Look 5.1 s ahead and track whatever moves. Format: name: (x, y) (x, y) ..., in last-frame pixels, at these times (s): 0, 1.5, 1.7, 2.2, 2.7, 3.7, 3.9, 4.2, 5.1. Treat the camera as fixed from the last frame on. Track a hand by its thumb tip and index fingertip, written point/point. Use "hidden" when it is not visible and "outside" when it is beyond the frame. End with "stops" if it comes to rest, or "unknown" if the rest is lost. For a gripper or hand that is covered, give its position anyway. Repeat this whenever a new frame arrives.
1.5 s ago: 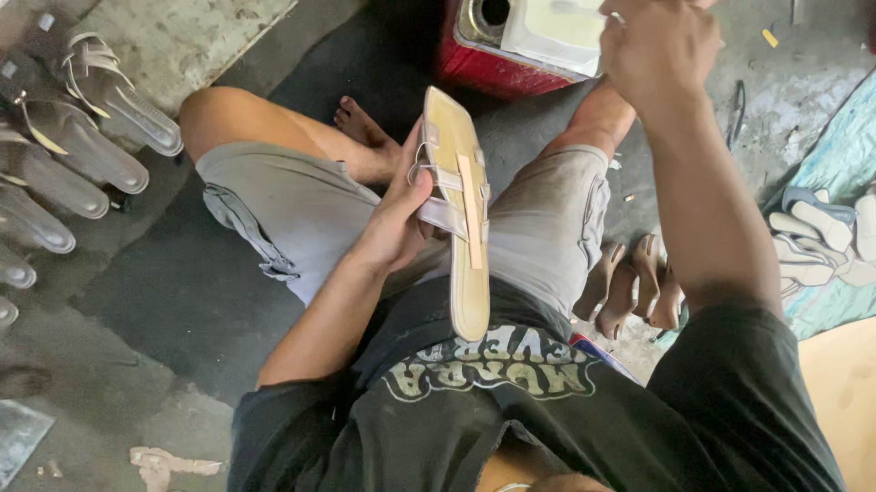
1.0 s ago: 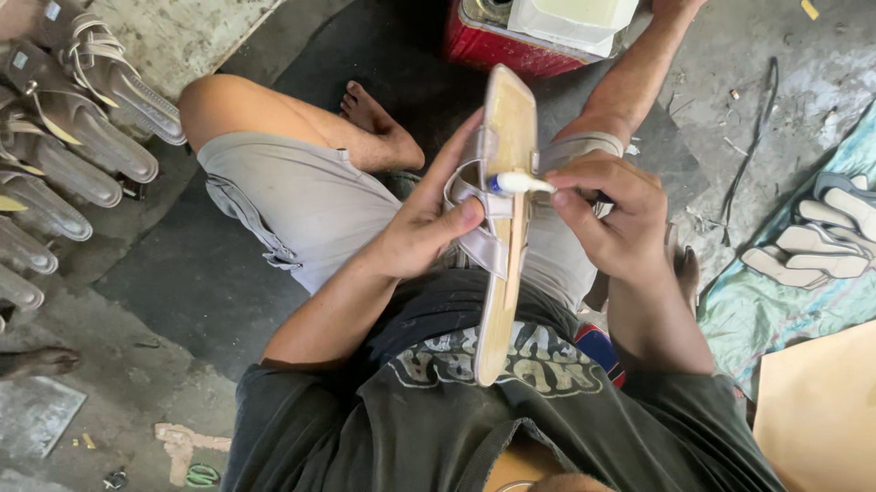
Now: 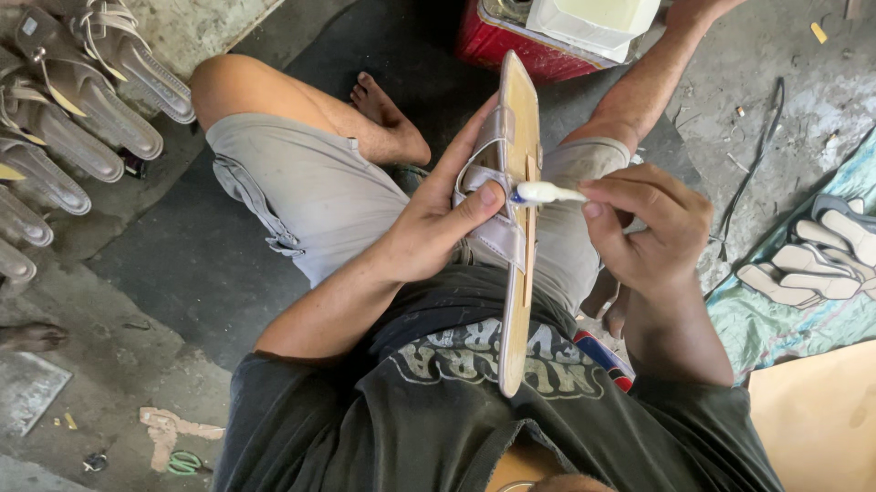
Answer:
silver strappy sandal with tan underside: (512, 219) (498, 208) (500, 203) (495, 188) (487, 178) (479, 127) (507, 132) (523, 131) (464, 123)
white and blue toothbrush: (558, 194) (544, 234) (552, 240) (549, 232) (552, 243) (582, 282) (606, 235) (638, 174) (631, 83)
left hand: (498, 193)/(494, 109) (491, 282)/(468, 135) (492, 280)/(466, 133) (495, 260)/(456, 117) (490, 241)/(440, 110) (450, 123)/(419, 67) (465, 137)/(405, 59) (511, 171)/(501, 97) (484, 160)/(448, 134)
right hand: (590, 194)/(595, 186) (565, 223)/(573, 217) (571, 227)/(577, 219) (566, 222)/(574, 214) (580, 237)/(580, 228) (563, 213)/(590, 210) (590, 178)/(605, 174) (603, 147)/(616, 142) (650, 98)/(646, 87)

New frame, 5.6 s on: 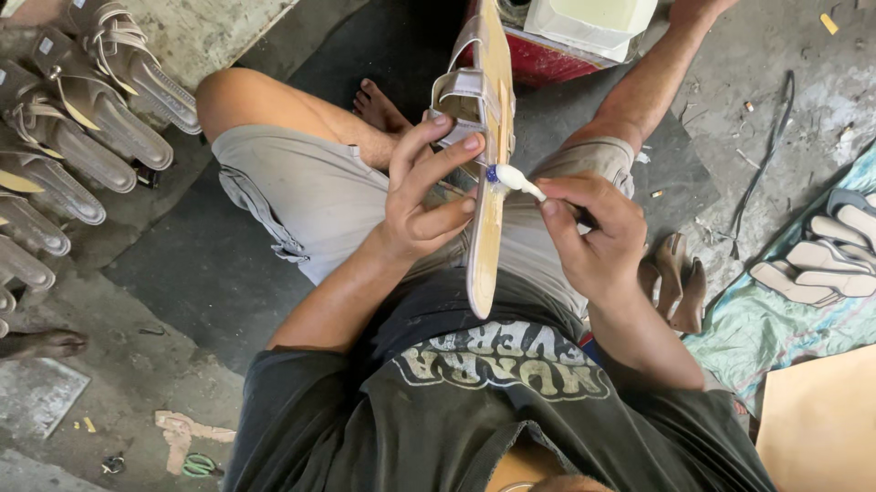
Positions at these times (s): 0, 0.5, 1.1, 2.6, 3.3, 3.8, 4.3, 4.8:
silver strappy sandal with tan underside: (487, 148) (469, 137) (507, 173) (491, 184) (483, 177) (461, 161) (471, 166) (483, 134)
white and blue toothbrush: (530, 189) (518, 238) (539, 216) (540, 185) (541, 194) (610, 196) (579, 181) (554, 169)
left hand: (493, 187)/(466, 196) (484, 177)/(461, 171) (507, 209)/(491, 162) (460, 210)/(481, 130) (451, 196)/(473, 122) (414, 151)/(445, 87) (438, 159)/(447, 119) (457, 176)/(465, 97)
right hand: (547, 202)/(545, 191) (537, 240)/(537, 232) (553, 226)/(555, 217) (556, 185)/(565, 180) (556, 195)/(562, 187) (610, 185)/(610, 173) (638, 4)/outside (573, 180)/(574, 164)

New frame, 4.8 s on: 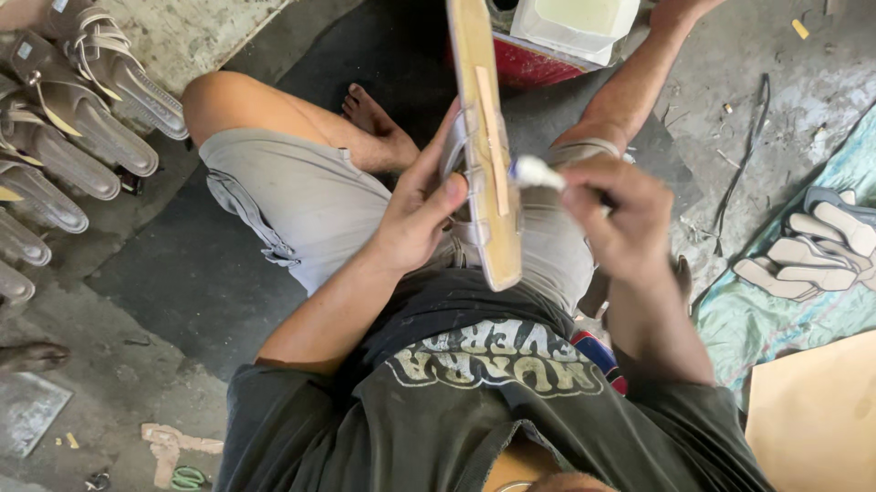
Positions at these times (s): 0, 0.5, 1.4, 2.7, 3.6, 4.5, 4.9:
silver strappy sandal with tan underside: (482, 144) (490, 159) (500, 174) (515, 162) outside outside outside
white and blue toothbrush: (550, 178) (532, 232) (540, 237) outside (571, 121) (558, 112) (562, 131)
left hand: (457, 185)/(463, 107) (467, 199)/(466, 115) (471, 206)/(470, 128) (455, 145)/(475, 45) outside outside (206, 99)/(152, 80)
right hand: (568, 188)/(570, 173) (549, 225)/(555, 217) (553, 225)/(560, 219) (538, 62)/(517, 48) (526, 137)/(546, 138) (520, 126)/(538, 131) (529, 137)/(545, 144)

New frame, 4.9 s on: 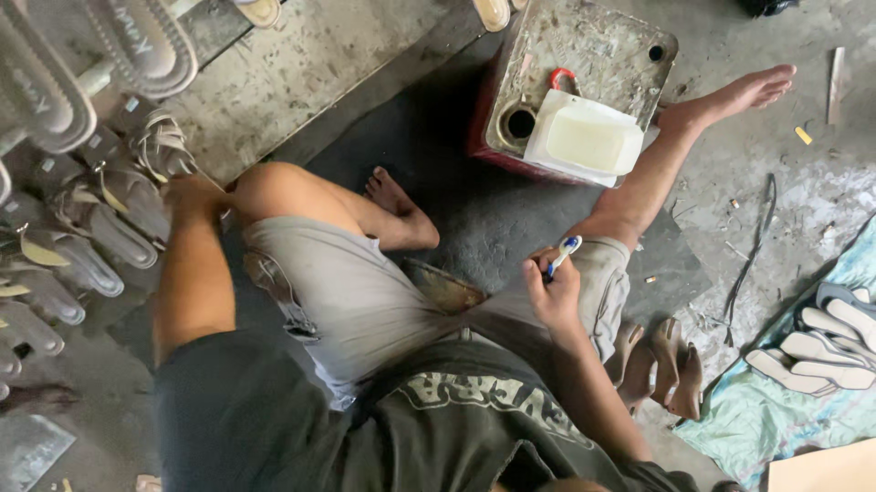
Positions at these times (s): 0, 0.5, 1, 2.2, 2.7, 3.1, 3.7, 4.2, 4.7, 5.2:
white and blue toothbrush: (560, 258) (520, 292) (552, 306) (551, 313) (539, 340) (537, 379) (539, 367) (536, 383) (541, 381) (548, 400)
silver strappy sandal with tan underside: (175, 161) (207, 218) (437, 301) (491, 319) (497, 327) (499, 338) (515, 394) (508, 406) (514, 434) (510, 450)
left hand: (243, 193)/(198, 176) (233, 270)/(229, 253) (362, 289)/(409, 229) (498, 356)/(474, 326) (505, 368)/(489, 354) (508, 381)/(488, 368) (513, 417)/(496, 383) (510, 435)/(488, 360) (507, 455)/(505, 332) (482, 432)/(501, 324)
right hand: (530, 259)/(544, 267) (483, 303)/(500, 302) (503, 352)/(526, 339) (570, 329)/(568, 316) (557, 348)/(558, 342) (550, 374)/(551, 371) (553, 371)/(558, 368) (551, 382)/(555, 377) (557, 374)/(564, 373) (568, 381)/(576, 381)

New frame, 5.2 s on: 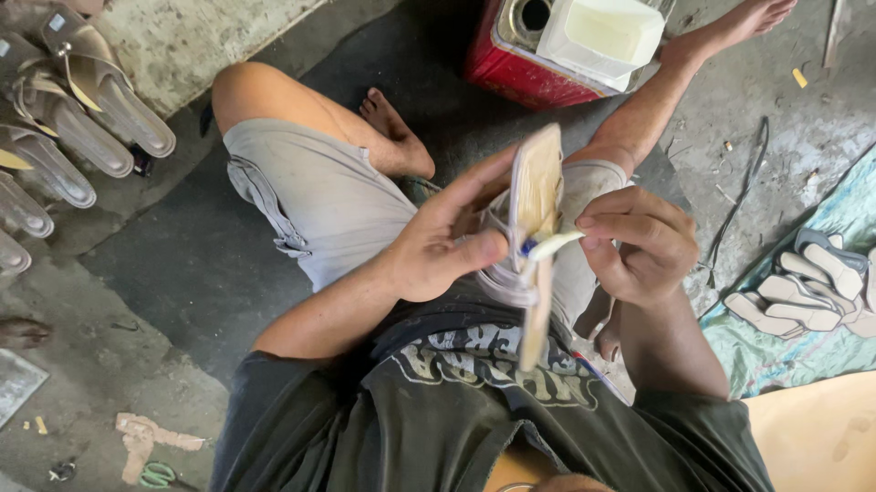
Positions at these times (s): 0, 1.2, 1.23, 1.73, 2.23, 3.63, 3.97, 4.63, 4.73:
white and blue toothbrush: (563, 239) (557, 229) (557, 219) (589, 182) hidden (558, 198) (554, 213) (573, 228) (565, 219)
silver strappy sandal with tan underside: (534, 243) (518, 240) (518, 244) (464, 189) (474, 207) (517, 229) (516, 221) (518, 213) (520, 210)
left hand: (499, 242)/(520, 145) (486, 198)/(515, 132) (487, 199)/(518, 133) (409, 109)/(481, 116) (438, 155)/(453, 120) (505, 198)/(497, 122) (501, 202)/(487, 111) (521, 262)/(481, 109) (523, 260)/(480, 110)
right hand: (584, 219)/(594, 216) (587, 211)/(594, 204) (588, 206)/(595, 201) (597, 183)/(596, 173) (647, 37)/(641, 30) (586, 202)/(588, 193) (574, 211)/(579, 203) (589, 222)/(598, 213) (587, 217)/(593, 212)

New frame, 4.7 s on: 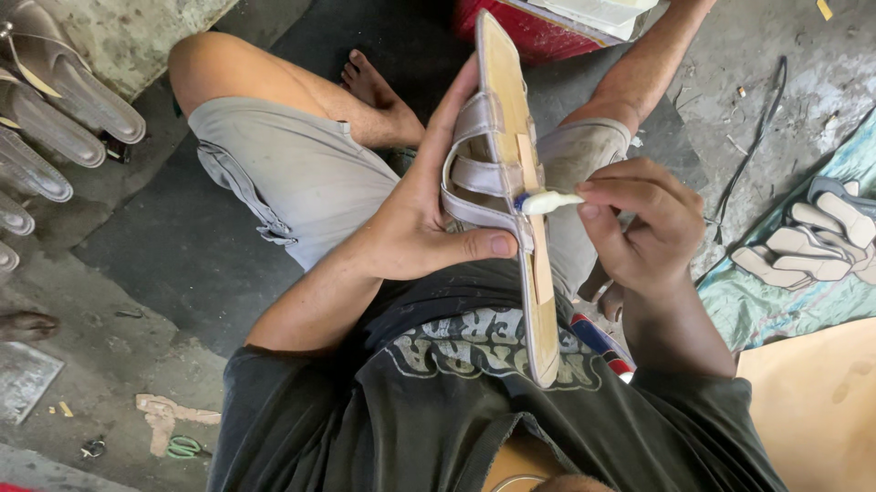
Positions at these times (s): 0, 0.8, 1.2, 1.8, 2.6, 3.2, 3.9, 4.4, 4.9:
white and blue toothbrush: (561, 200) (565, 210) (595, 265) (673, 192) (592, 182) (535, 175) (515, 198) (518, 218) (528, 156)
silver strappy sandal with tan underside: (509, 194) (495, 173) (477, 140) (528, 124) (449, 128) (468, 114) (472, 106) (465, 102) (495, 150)
left hand: (514, 249)/(462, 80) (508, 225)/(433, 64) (487, 182)/(387, 35) (505, 158)/(499, 91) (472, 174)/(436, 95) (477, 160)/(440, 143) (468, 143)/(462, 125) (467, 143)/(456, 99) (492, 215)/(489, 123)
right hand: (585, 196)/(592, 191) (595, 207)/(602, 202) (607, 253)/(615, 237) (598, 169)/(619, 161) outside (556, 192)/(553, 174) (532, 206)/(534, 193) (528, 221)/(534, 211) (542, 173)/(547, 155)

